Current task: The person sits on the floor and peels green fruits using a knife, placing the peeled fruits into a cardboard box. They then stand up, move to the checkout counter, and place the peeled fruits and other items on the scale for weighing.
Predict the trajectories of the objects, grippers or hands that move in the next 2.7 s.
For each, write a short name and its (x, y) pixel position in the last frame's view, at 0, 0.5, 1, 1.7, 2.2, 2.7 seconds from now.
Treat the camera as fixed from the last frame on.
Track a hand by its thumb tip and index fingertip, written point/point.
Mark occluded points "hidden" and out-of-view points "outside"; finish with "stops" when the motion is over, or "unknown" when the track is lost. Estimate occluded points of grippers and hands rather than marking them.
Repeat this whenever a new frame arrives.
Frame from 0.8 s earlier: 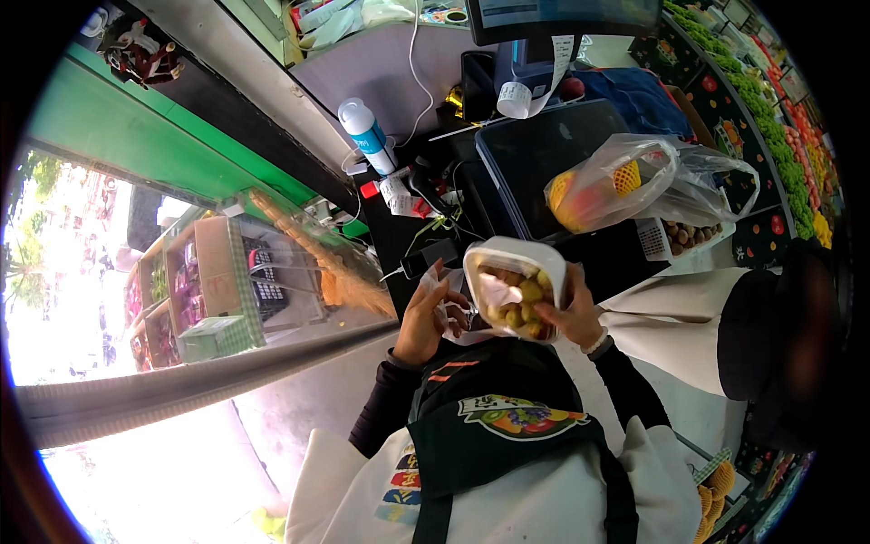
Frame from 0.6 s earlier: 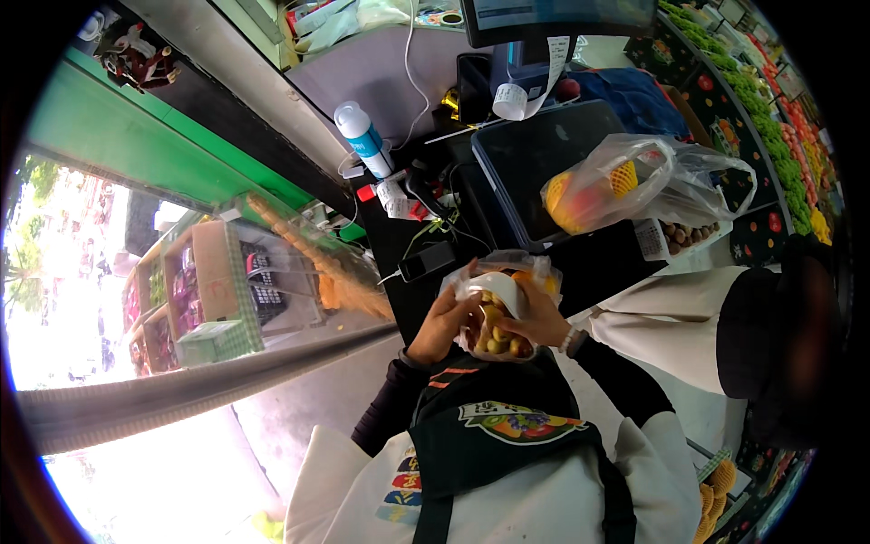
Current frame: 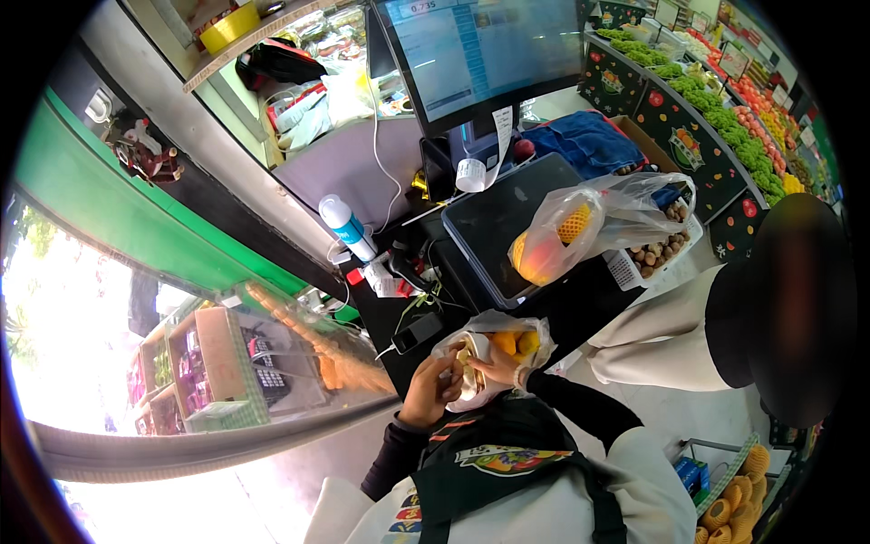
white tray of peeled fruit: (466, 370) (473, 367) (466, 377) (419, 414) (371, 403) (370, 399)
clear plastic bag with oranges: (499, 354) (506, 356) (485, 373) (435, 415) (386, 401) (381, 396)
left hand: (448, 354)/(467, 347) (428, 353)/(453, 352) (522, 385)/(508, 379) (461, 446)/(459, 456) (396, 452)/(400, 438) (396, 450)/(388, 453)
right hand: (469, 361)/(479, 345) (568, 334)/(569, 308) (514, 349)/(483, 358) (482, 334)/(470, 320) (429, 295)/(431, 274) (421, 289)/(421, 258)

